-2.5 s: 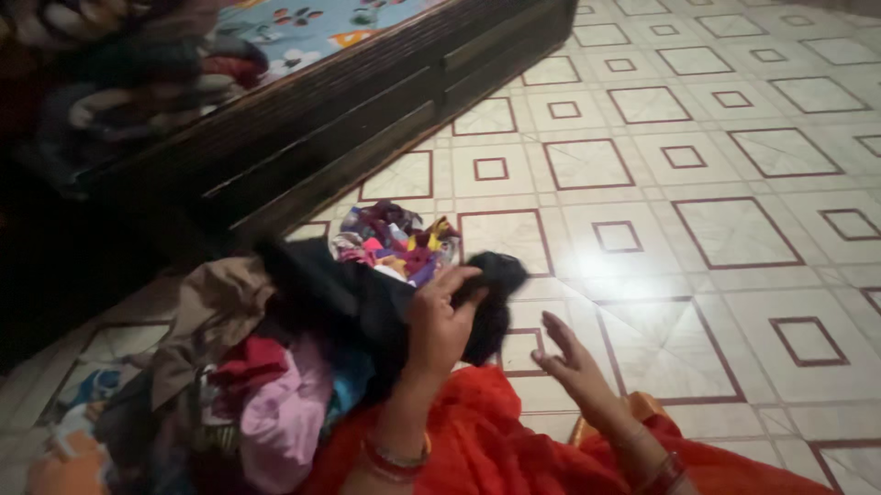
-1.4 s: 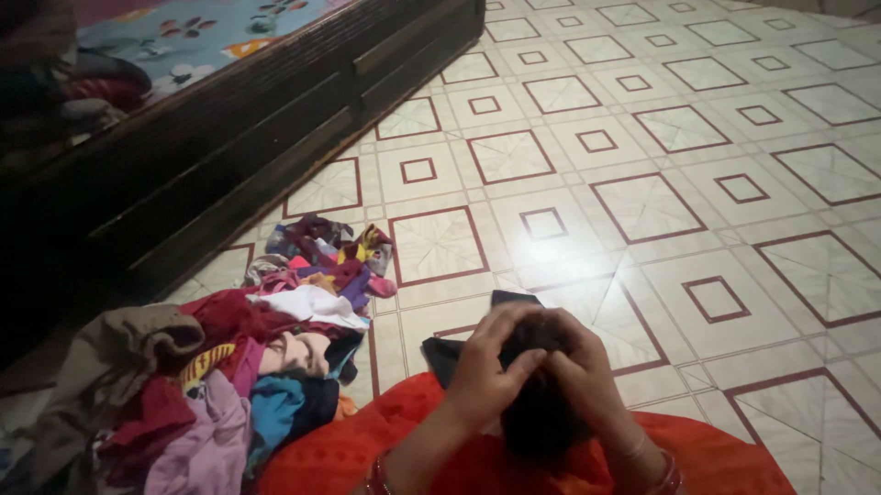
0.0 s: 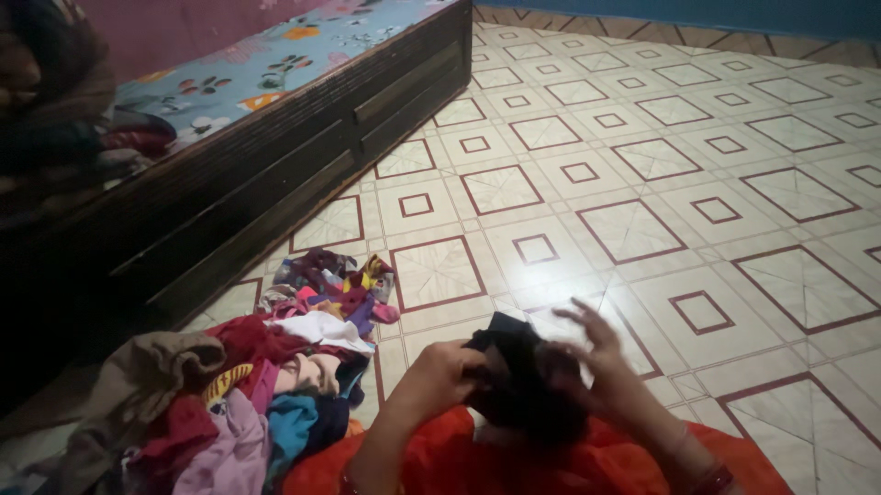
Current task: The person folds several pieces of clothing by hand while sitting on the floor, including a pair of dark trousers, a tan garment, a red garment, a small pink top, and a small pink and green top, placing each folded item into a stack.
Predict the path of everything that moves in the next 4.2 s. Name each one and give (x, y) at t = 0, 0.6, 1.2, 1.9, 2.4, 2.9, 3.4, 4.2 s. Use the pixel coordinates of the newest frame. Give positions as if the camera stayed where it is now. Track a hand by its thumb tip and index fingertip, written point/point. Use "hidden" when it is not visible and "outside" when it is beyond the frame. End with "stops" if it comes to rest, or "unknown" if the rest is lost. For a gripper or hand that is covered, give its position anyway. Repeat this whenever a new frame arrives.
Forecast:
black trousers: (520, 382) (545, 309) (516, 294) (531, 299) (568, 280) (607, 289) (675, 246) (540, 341)
left hand: (483, 384)/(494, 371) (455, 260)/(451, 244) (494, 212)/(508, 200) (457, 199)/(452, 150) (519, 284)/(501, 237) (528, 305)/(523, 280) (495, 366)/(497, 356) (408, 325)/(389, 307)
right hand: (558, 358)/(557, 335) (644, 298)/(636, 280) (589, 265)/(593, 262) (567, 201)/(567, 204) (580, 169)/(599, 159) (617, 192)/(612, 148) (699, 174)/(721, 148) (638, 336)/(658, 320)

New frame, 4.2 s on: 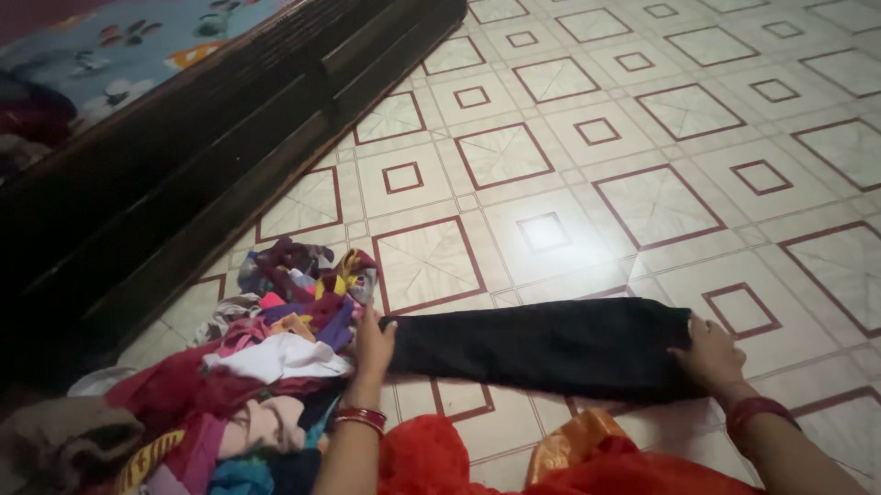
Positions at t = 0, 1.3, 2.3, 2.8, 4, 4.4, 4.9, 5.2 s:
black trousers: (551, 346) (556, 348) (554, 347) (547, 343) (532, 342) (542, 338) (534, 339) (533, 341)
left hand: (397, 325)/(376, 303) (401, 317)/(395, 305) (486, 351)/(475, 318) (433, 332)/(413, 307) stops
right hand: (667, 342)/(690, 322) (659, 381)/(619, 344) (570, 399)/(573, 343) (559, 357)/(559, 331) (520, 353)/(526, 313) (578, 333)/(592, 299) (533, 331)/(550, 294) (527, 371)/(527, 322)

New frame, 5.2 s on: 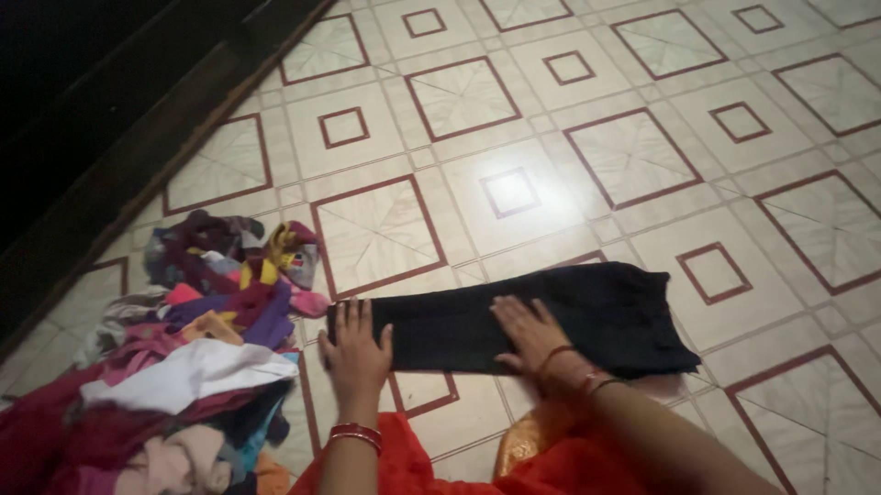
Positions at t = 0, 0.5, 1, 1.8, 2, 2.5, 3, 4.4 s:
black trousers: (502, 327) (522, 329) (522, 330) (564, 365) (568, 353) (567, 348) (561, 351) (569, 347)
left hand: (387, 325)/(363, 299) (379, 333)/(342, 317) (398, 378)/(384, 345) (374, 308)/(379, 294) (383, 288)/(379, 263) (570, 369)/(561, 324) (396, 309)/(376, 283) (408, 300)/(392, 286)
right hand: (497, 360)/(494, 305) (637, 397)/(624, 334) (664, 361)/(639, 334) (720, 348)/(715, 331) (704, 307)/(732, 283) (616, 375)/(625, 320) (613, 374)/(625, 321) (610, 370)/(623, 318)

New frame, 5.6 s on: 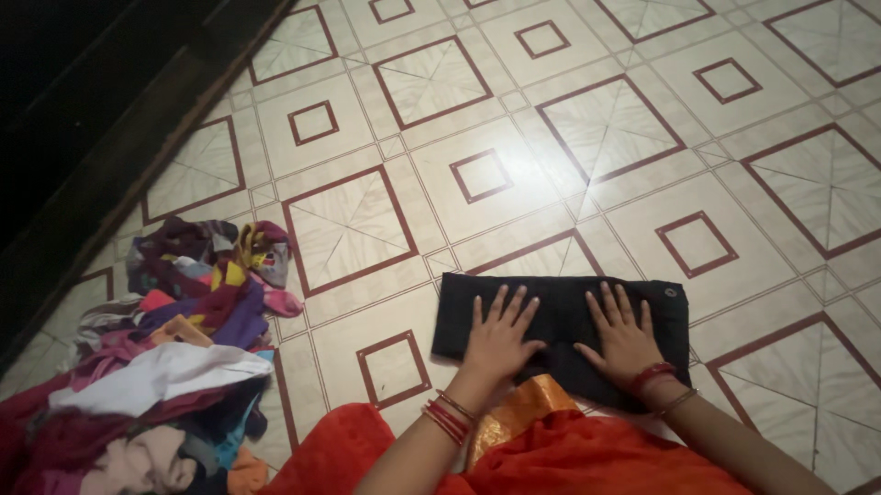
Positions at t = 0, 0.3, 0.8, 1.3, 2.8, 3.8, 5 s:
black trousers: (562, 327) (561, 327) (558, 340) (488, 319) (560, 316) (548, 331) (758, 310)
left hand: (542, 343)/(533, 297) (525, 336)/(521, 296) (466, 333)/(454, 286) (394, 295)/(378, 248) (562, 332)/(555, 286) (546, 445)/(590, 427) (541, 450)/(565, 423)
right hand: (577, 345)/(590, 292) (578, 347)/(590, 294) (586, 338)/(606, 286) (573, 365)/(594, 299) (592, 351)/(587, 313) (584, 357)/(587, 309) (740, 285)/(743, 277)

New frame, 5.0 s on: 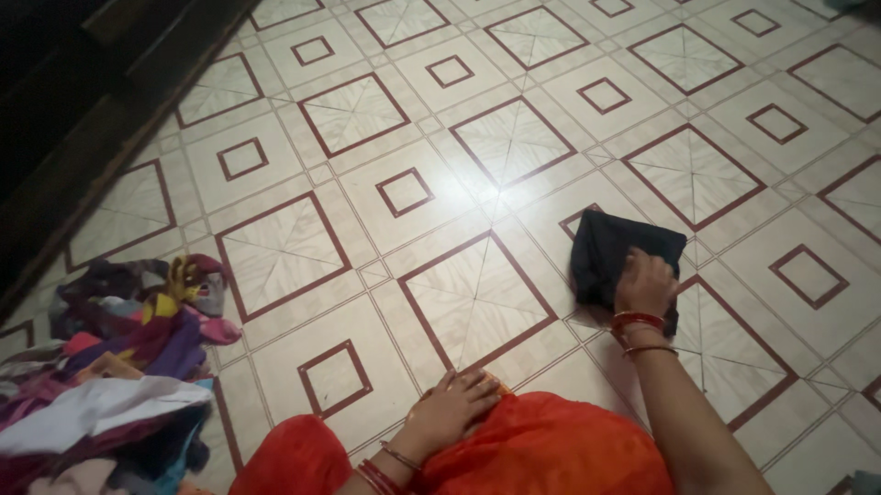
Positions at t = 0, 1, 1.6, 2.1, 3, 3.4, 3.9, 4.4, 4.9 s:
black trousers: (622, 261) (619, 262) (621, 286) stops
tan garment: hidden hidden outside outside outside (133, 315) (432, 344) (415, 342) (422, 311)
left hand: (482, 425)/(502, 397) (515, 364)/(514, 319) (509, 385)/(506, 375) (427, 400)/(427, 371) outside (33, 474)/(40, 432) (339, 469)/(336, 415) (280, 431)/(286, 411) (291, 439)/(289, 418)
right hand: (626, 254)/(631, 248) (578, 276)/(604, 252) (576, 273)/(609, 229) (401, 360)/(407, 305) (406, 363)/(409, 324) (361, 417)/(359, 345) (403, 367)/(384, 346) (393, 398)/(374, 372) (391, 380)/(396, 360)

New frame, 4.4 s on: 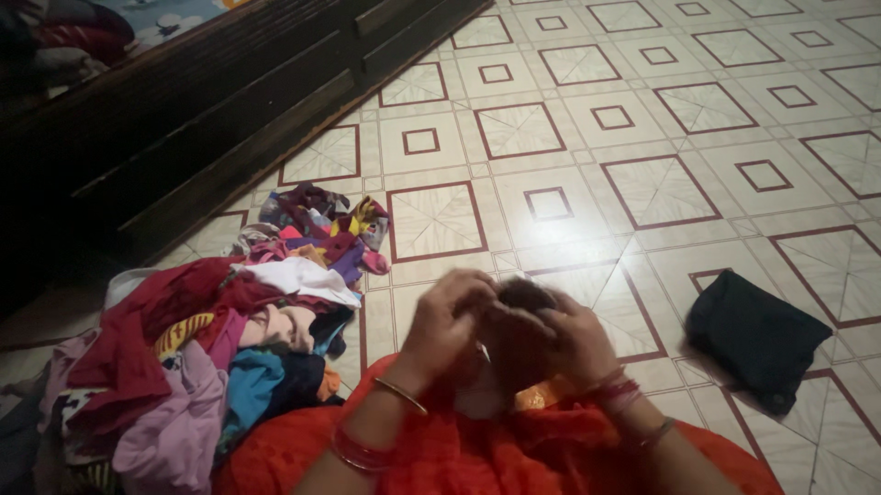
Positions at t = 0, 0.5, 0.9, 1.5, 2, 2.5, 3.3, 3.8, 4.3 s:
tan garment: (512, 337) (528, 312) (508, 323) (516, 333) (525, 354) (569, 317) (515, 346) (515, 351) (520, 359)
left hand: (482, 308)/(495, 293) (472, 324)/(475, 310) (441, 293)/(453, 280) (495, 317)/(498, 294) (521, 333)/(532, 309) (496, 357)/(502, 317) (438, 301)/(441, 294) (447, 305)/(443, 299) (452, 293)/(456, 286)
right hand: (535, 339)/(528, 311) (558, 310)/(564, 297) (562, 331)/(538, 297) (538, 353)/(536, 298) (539, 335)/(540, 302) (611, 285)/(620, 268) (574, 333)/(571, 307) (569, 324)/(575, 315) (577, 328)/(581, 331)

